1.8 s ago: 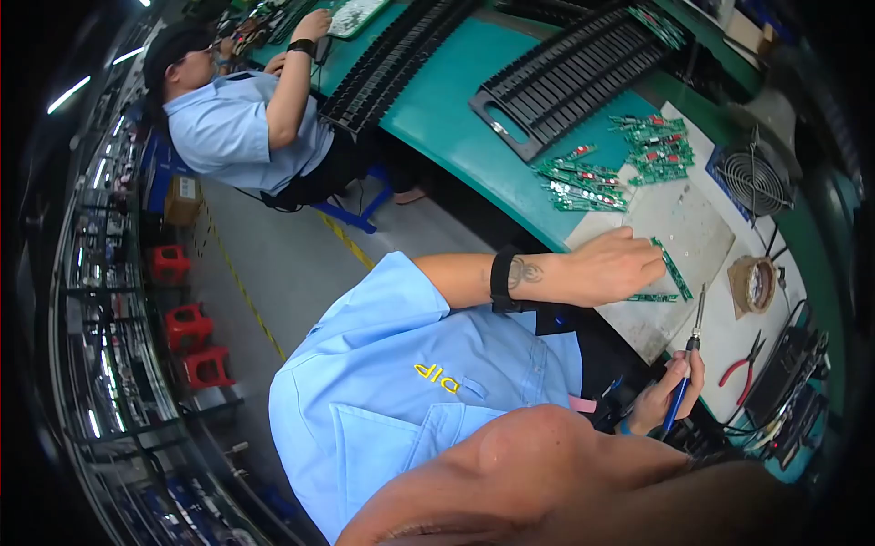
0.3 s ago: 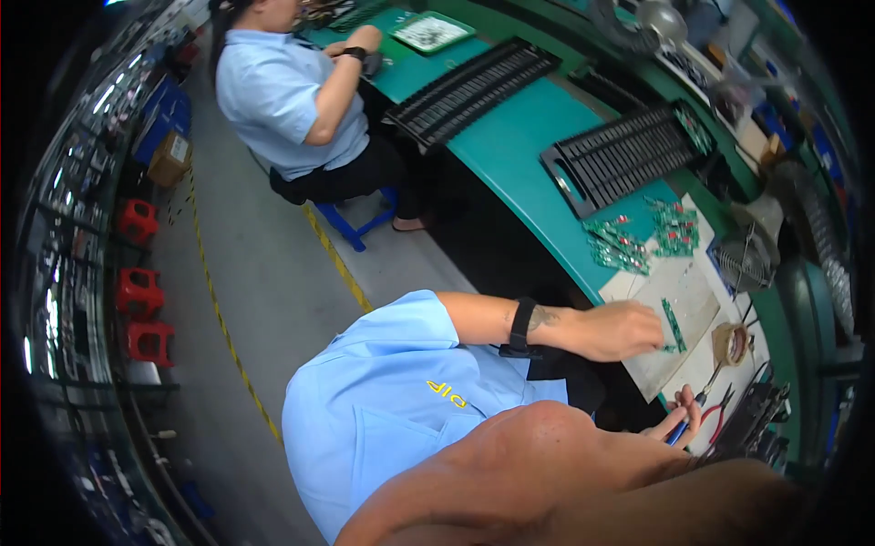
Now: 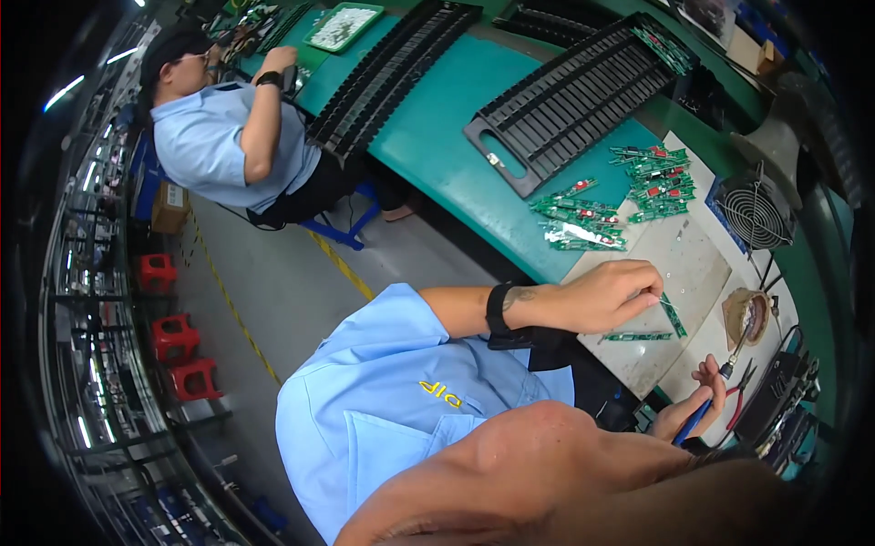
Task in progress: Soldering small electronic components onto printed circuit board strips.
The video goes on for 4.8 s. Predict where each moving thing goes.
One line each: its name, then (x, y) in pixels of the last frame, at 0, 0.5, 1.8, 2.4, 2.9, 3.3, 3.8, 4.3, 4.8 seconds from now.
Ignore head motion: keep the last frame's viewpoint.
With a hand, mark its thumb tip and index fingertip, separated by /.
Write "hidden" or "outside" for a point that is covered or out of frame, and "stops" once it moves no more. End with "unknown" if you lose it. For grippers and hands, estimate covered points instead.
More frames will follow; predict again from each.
blue-handled soldering iron: (719, 381) (728, 372) (716, 360) (715, 375) (659, 417) (645, 424) stops
thin solder wire: (677, 235) (695, 167) (648, 135) (556, 158) (611, 186) (566, 189) (550, 208) (503, 213) (535, 224)
left hand: (650, 306)/(650, 302) (644, 319)/(643, 314) (641, 315)/(642, 310) (628, 314)/(634, 309) (617, 343)/(628, 343) (615, 335)/(624, 337) (615, 341)/(623, 342) (613, 342)/(617, 344) (612, 344)/(617, 346)
right hand: (708, 392)/(719, 373) (706, 402)/(717, 384) (702, 373)/(712, 355) (698, 385)/(712, 368) (642, 431)/(662, 415) (643, 430)/(651, 419) (650, 421)/(655, 412) (652, 414)/(654, 407) (652, 411)/(655, 404)

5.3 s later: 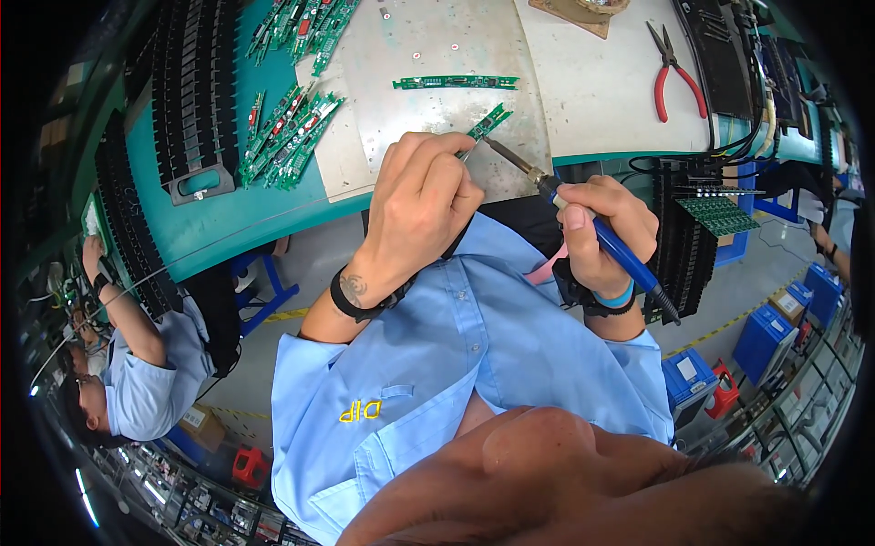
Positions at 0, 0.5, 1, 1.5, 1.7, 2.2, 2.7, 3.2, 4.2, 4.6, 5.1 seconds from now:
blue-handled soldering iron: (573, 210) (595, 208) (586, 207) (584, 207) (601, 197) (641, 168) (592, 161) (587, 165) (542, 144) (559, 167) (543, 190)
thin solder wire: (219, 239) (233, 196) (227, 181) (222, 162) (214, 102) (193, 132) (153, 96) (147, 148) (167, 130) (194, 94) (205, 121)
green circuit board strip: (474, 135) (470, 143) (480, 137) (477, 137) (468, 148) (463, 130) (400, 132) (408, 151) (470, 165) (471, 120) (481, 121)
left hand: (459, 174)/(455, 176) (451, 175)/(447, 174) (463, 160)/(466, 157) (462, 163)/(463, 158) (424, 130)/(420, 118) (455, 154)/(450, 127) (381, 130)/(417, 119) (391, 132)/(416, 115) (423, 168)/(421, 162) (422, 124)/(418, 116) (439, 115)/(438, 112)
right hand: (568, 200)/(567, 185) (596, 206)/(597, 186) (582, 206)/(585, 191) (579, 204)/(585, 191) (605, 199)/(605, 181) (629, 188)/(638, 159) (574, 184)/(594, 149) (571, 194)/(581, 151) (490, 170)/(519, 147) (514, 204)/(540, 160) (539, 201)/(541, 176)

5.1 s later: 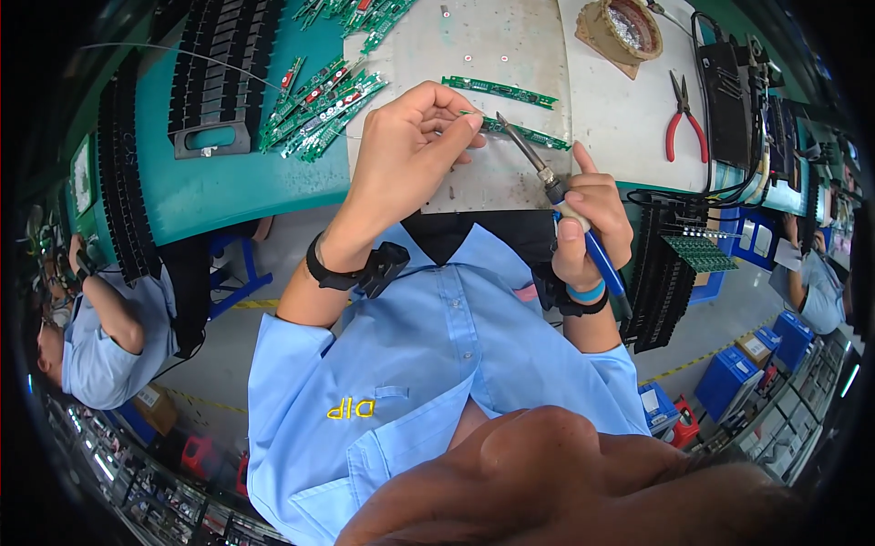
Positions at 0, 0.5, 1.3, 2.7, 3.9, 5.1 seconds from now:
blue-handled soldering iron: (565, 205) (555, 203) (552, 202) (571, 157) (566, 161) (571, 235)
thin solder wire: (239, 70) (221, 108) (238, 78) (219, 47) (218, 67) (242, 60)
green circuit board strip: (517, 132) (513, 131) (510, 131) (509, 177) (498, 146) (505, 148)
left hand: (477, 118)/(474, 116) (473, 116)/(472, 113) (475, 114)/(468, 112) (458, 187)/(461, 187) (486, 140)/(471, 113) (493, 132)/(476, 110)
right hand: (560, 214)/(564, 192) (545, 209)/(554, 193) (542, 209)/(549, 192) (535, 181)/(565, 153) (517, 179)/(555, 142) (554, 239)/(564, 219)

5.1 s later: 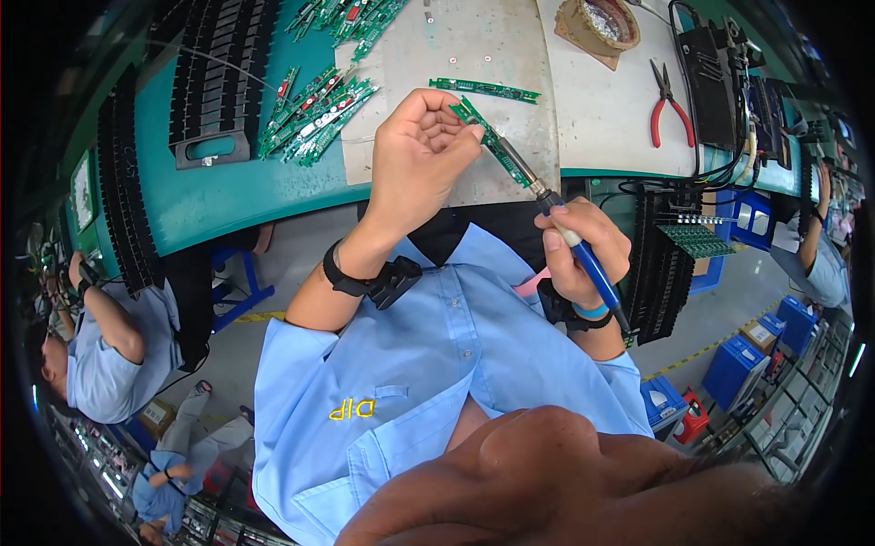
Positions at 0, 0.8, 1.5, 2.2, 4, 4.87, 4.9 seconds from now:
blue-handled soldering iron: (562, 222) (561, 223) (623, 103) (561, 171) (569, 157) (584, 130) (583, 129)
thin solder wire: (239, 71) (234, 86) (199, 43) (223, 32) (198, 89) (199, 65) (202, 55)
green circuit board strip: (494, 143) (493, 145) (471, 166) (463, 183) (469, 170) outside outside
left hand: (481, 129)/(463, 109) (481, 131)/(464, 110) (453, 153)/(436, 121) (442, 189)/(424, 170) (430, 190)/(431, 151) (372, 8)/outside (378, 4)/outside
right hand: (546, 227)/(554, 207) (546, 228)/(554, 207) (606, 94)/(619, 74) (502, 193)/(541, 174) (509, 187)/(547, 165) (534, 147)/(568, 116) (533, 143)/(565, 111)

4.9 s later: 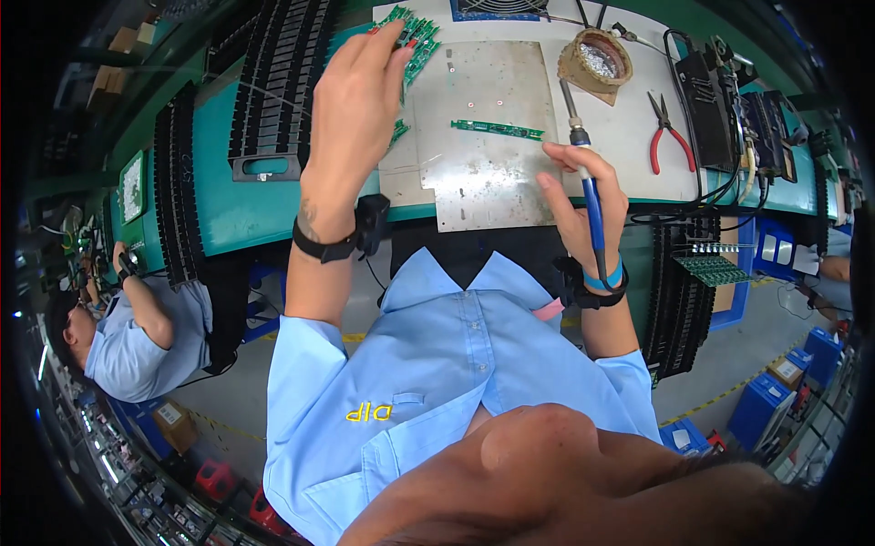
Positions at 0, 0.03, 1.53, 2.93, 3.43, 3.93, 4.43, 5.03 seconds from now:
blue-handled soldering iron: (584, 161) (583, 160) (547, 142) (579, 224) (576, 221) (576, 220) (587, 219) (585, 152)
thin solder wire: (267, 93) (269, 85) (310, 83) (307, 145) (306, 168) (309, 155) (306, 167) (298, 123)
green circuit board strip: (498, 130) (498, 130) (496, 145) (507, 158) stops
left hand: (405, 60)/(400, 32) (410, 57)/(404, 29) (471, 175)/(467, 168) (493, 183)/(493, 173) (492, 183)/(493, 175) (492, 184)/(494, 175) (492, 186)/(493, 176) (485, 170)/(484, 152)
right hand: (543, 178)/(568, 148) (542, 175)/(565, 145) (526, 162)/(524, 127) (568, 224)/(569, 205) (564, 217)/(566, 199) (561, 216)/(565, 199) (575, 218)/(576, 197) (567, 150)/(567, 127)

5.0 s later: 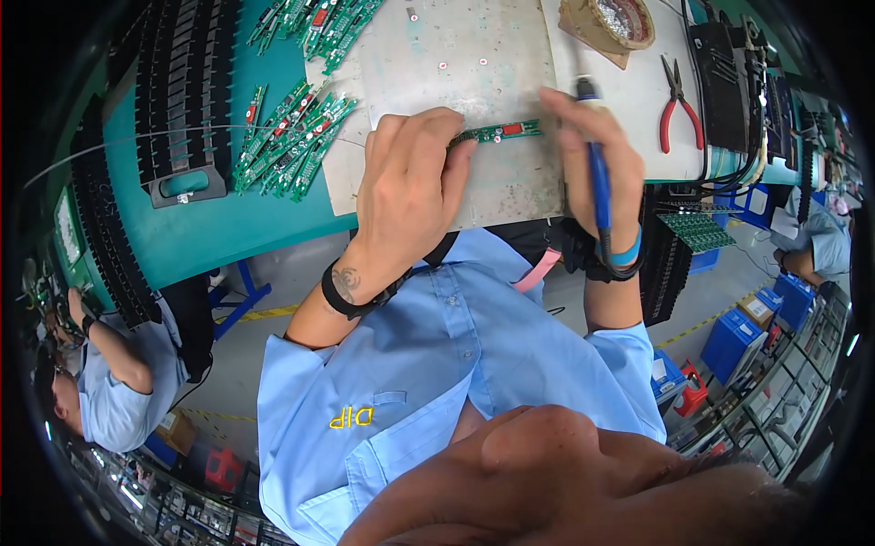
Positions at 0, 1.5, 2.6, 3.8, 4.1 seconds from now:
blue-handled soldering iron: (592, 130) (595, 134) (628, 108) (628, 94) (625, 95)
thin solder wire: (205, 128) (187, 89) (52, 223) (107, 137) (98, 116)
green circuit board strip: (489, 134) (500, 120) hidden hidden hidden
left hand: (460, 147)/(461, 129) (478, 150)/(466, 113) (339, 31)/outside unknown
right hand: (568, 124)/(571, 96) (535, 132)/(560, 108) (570, 111)/(602, 88) (587, 125)/(609, 97) (585, 122)/(599, 96)

